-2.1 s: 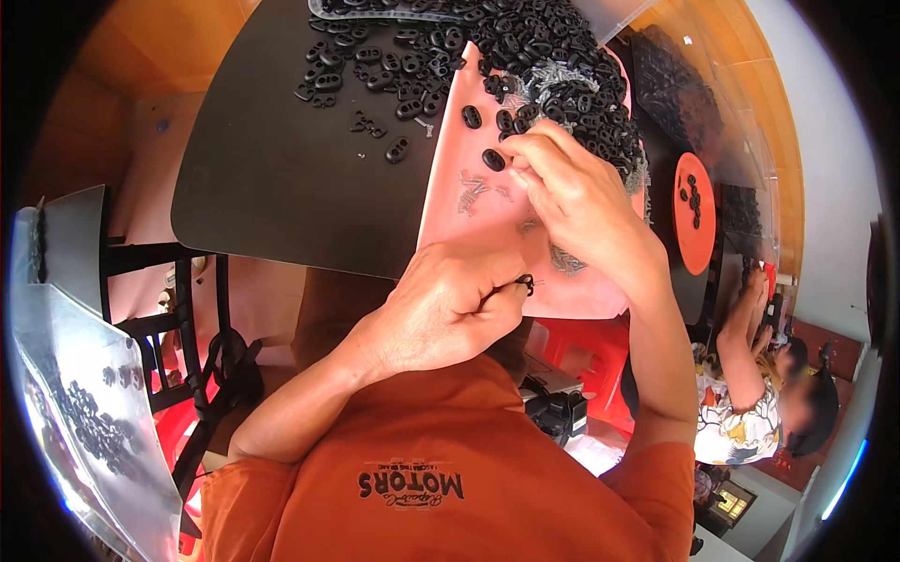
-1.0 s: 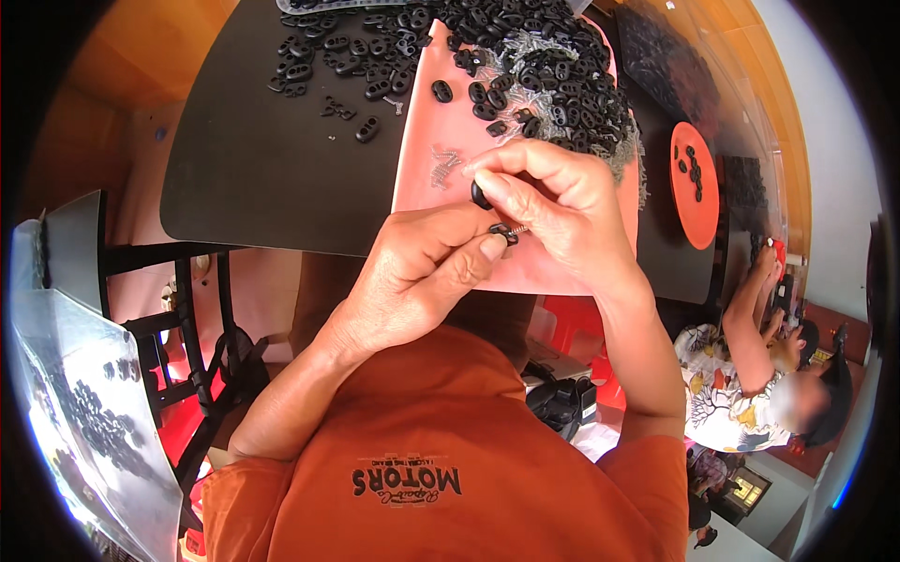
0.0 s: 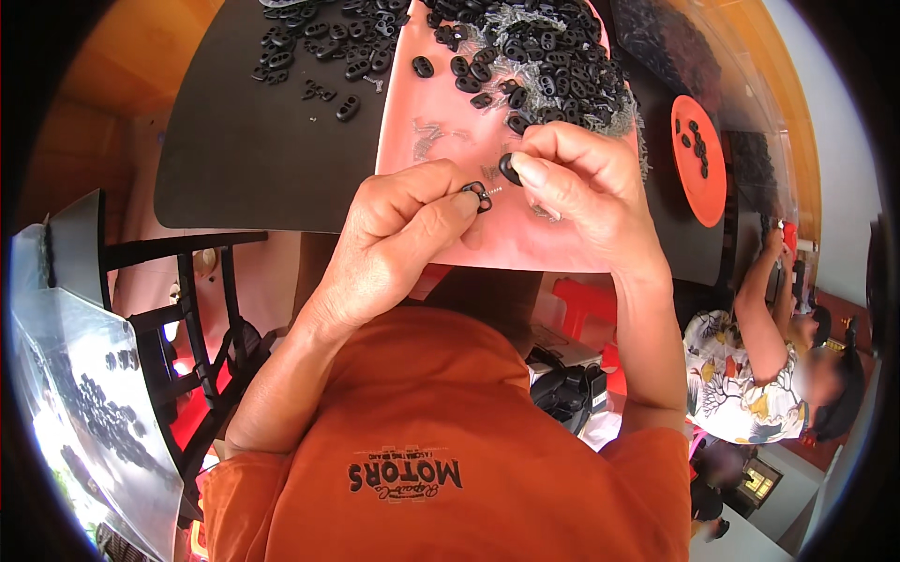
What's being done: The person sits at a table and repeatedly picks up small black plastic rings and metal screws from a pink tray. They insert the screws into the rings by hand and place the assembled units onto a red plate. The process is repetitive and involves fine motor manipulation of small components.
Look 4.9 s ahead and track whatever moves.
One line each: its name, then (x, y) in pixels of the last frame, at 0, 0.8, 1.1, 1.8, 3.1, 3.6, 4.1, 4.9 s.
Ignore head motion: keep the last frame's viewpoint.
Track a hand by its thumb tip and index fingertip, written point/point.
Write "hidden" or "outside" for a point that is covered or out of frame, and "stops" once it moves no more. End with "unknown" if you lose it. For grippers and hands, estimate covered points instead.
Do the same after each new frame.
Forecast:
black plastic cord-lock insert: (477, 197) (484, 200) (487, 198) (484, 198) (489, 225) (480, 225) (470, 226) (468, 233)
black oval cord-lock shell: (510, 169) (507, 182) (503, 186) (496, 193) (495, 225) (489, 224) (481, 224) (477, 234)
left hand: (466, 203)/(473, 226) (473, 208)/(469, 237) (473, 209)/(466, 238) (482, 205)/(476, 240) (471, 209)/(460, 251) (465, 214)/(452, 253) (446, 213)/(434, 250) (446, 220)/(426, 261)
right hand: (514, 167)/(511, 181) (521, 175)/(516, 190) (514, 181)/(513, 189) (503, 190)/(514, 199) (494, 240)/(507, 201) (472, 249)/(513, 224) (473, 260)/(505, 196) (449, 256)/(499, 239)

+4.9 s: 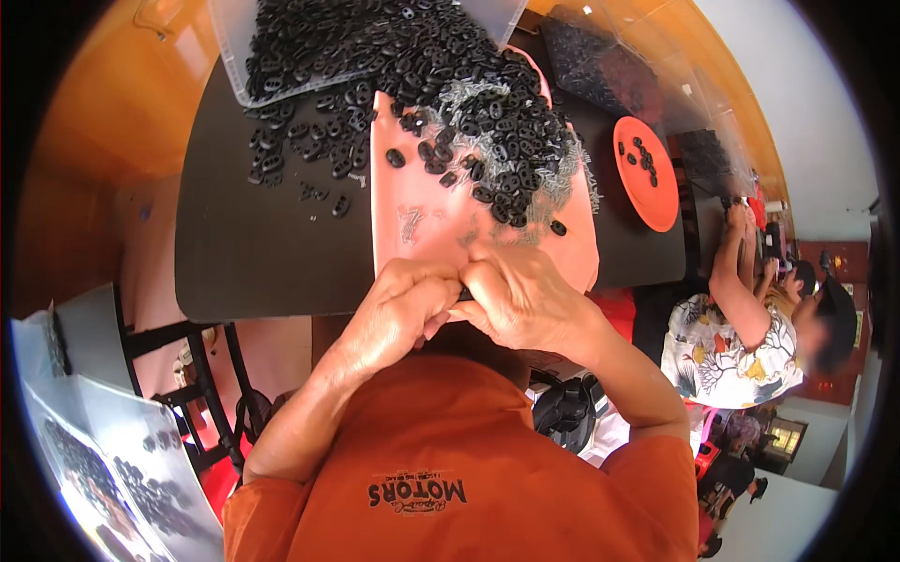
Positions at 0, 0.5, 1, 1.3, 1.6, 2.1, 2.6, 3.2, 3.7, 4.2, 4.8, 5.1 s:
black oval cord-lock shell: (465, 292) (468, 295) (469, 296) (658, 173) (659, 166) hidden hidden hidden hidden hidden hidden hidden
left hand: (439, 286)/(430, 320) (444, 285)/(433, 321) (445, 275)/(438, 313) (434, 269)/(421, 312) (428, 281)/(413, 320) (434, 290)/(421, 322) (443, 295)/(421, 317) (461, 289)/(450, 308) (462, 286)/(450, 313) (667, 511)/(660, 503) (729, 553)/(722, 554) (728, 556)/(720, 556)
right hand: (446, 312)/(483, 292) (488, 285)/(487, 287) (470, 304)/(495, 289) (657, 176)/(651, 180) (649, 181)/(651, 173) (540, 213)/(542, 186) (497, 219)/(494, 201) (477, 180)/(482, 168) (464, 181)/(462, 176) (454, 177)/(451, 165) (448, 166)/(455, 158) (448, 168)/(456, 161)

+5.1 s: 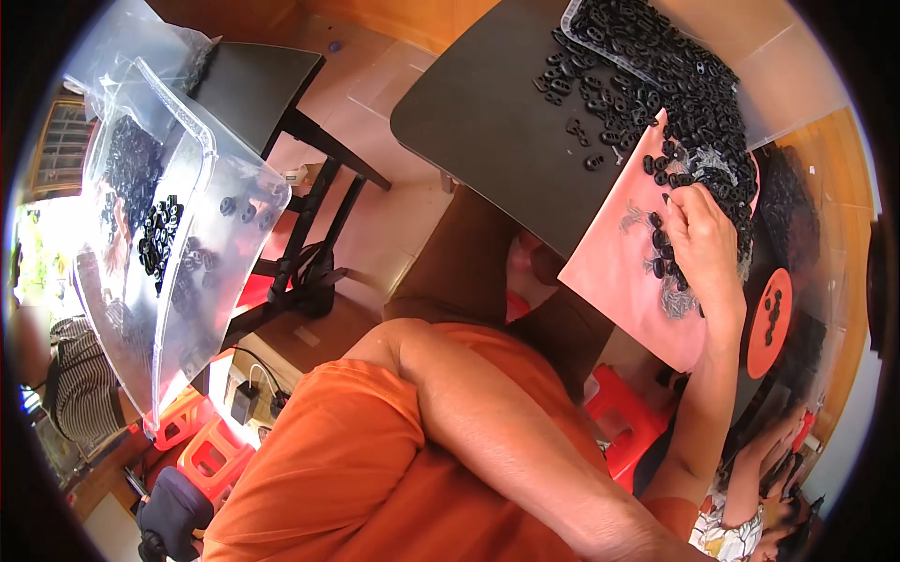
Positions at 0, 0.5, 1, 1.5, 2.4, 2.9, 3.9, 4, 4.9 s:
black plastic cord-lock insert: (667, 200) (663, 196) (682, 223) (639, 322) (642, 271) (644, 270) (646, 248) stops
left hand: outside outside outside (618, 332)/(617, 327) (631, 272)/(619, 278) (631, 271)/(626, 278) (645, 250)/(633, 265) stops
right hand: (672, 204)/(681, 204) (666, 198)/(676, 201) (687, 229)/(684, 235) (641, 325)/(654, 329) (699, 193)/(699, 194) (676, 194)/(681, 191) (667, 243)/(658, 251) (667, 243)/(659, 250) (665, 236)/(660, 243)

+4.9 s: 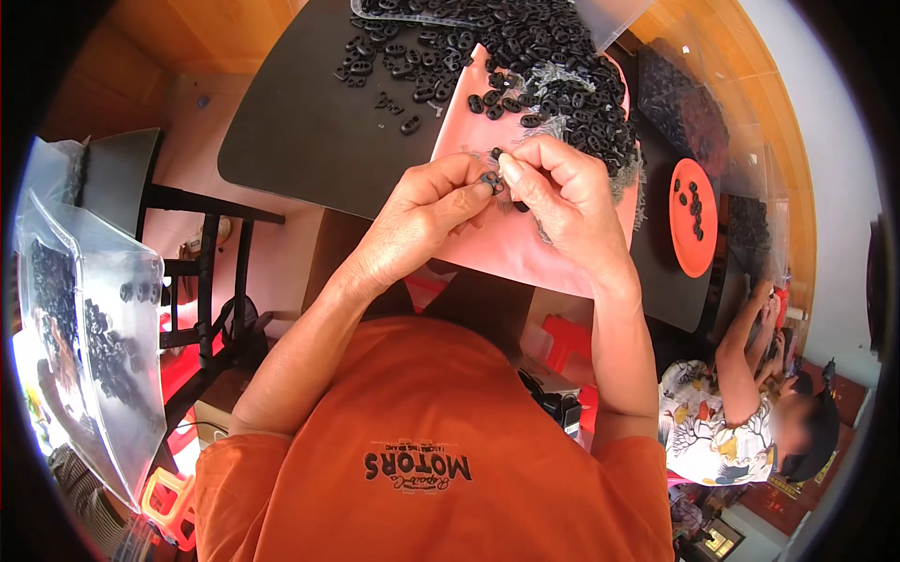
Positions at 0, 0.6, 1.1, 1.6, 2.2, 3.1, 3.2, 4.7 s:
black plastic cord-lock insert: (489, 181) (487, 182) (485, 198) (496, 199) (497, 211) (497, 208) (497, 209) (476, 211)
black oval cord-lock shell: (494, 111) (494, 111) (494, 111) (499, 121) (505, 132) (505, 132) (505, 133) hidden
left hand: (488, 184)/(482, 205) (487, 186)/(488, 203) (484, 205)/(484, 221) (488, 197)/(491, 216) (485, 213)/(487, 224) (485, 212)/(487, 221) (485, 213)/(488, 222) (455, 204)/(471, 220)
right hand: (505, 166)/(507, 176) (499, 171)/(508, 184) (496, 191)/(509, 203) (489, 100)/(495, 96) (521, 130)/(522, 125) (507, 133)/(510, 119) (505, 132)/(507, 118) (488, 205)/(482, 195)

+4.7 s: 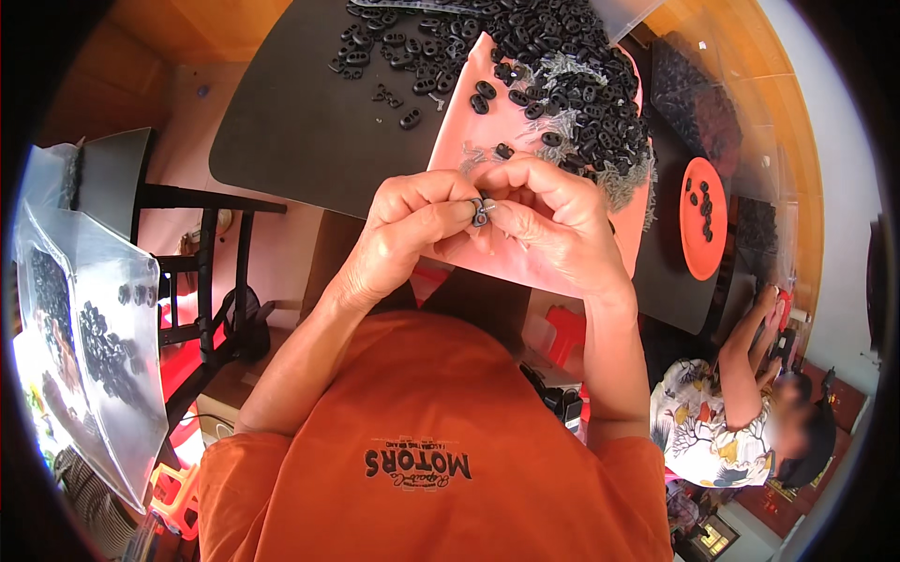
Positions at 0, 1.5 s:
black plastic cord-lock insert: (480, 212) (498, 210)
left hand: (457, 205)/(474, 221) (489, 213)/(495, 228)
right hand: (493, 207)/(487, 195) (525, 190)/(533, 207)

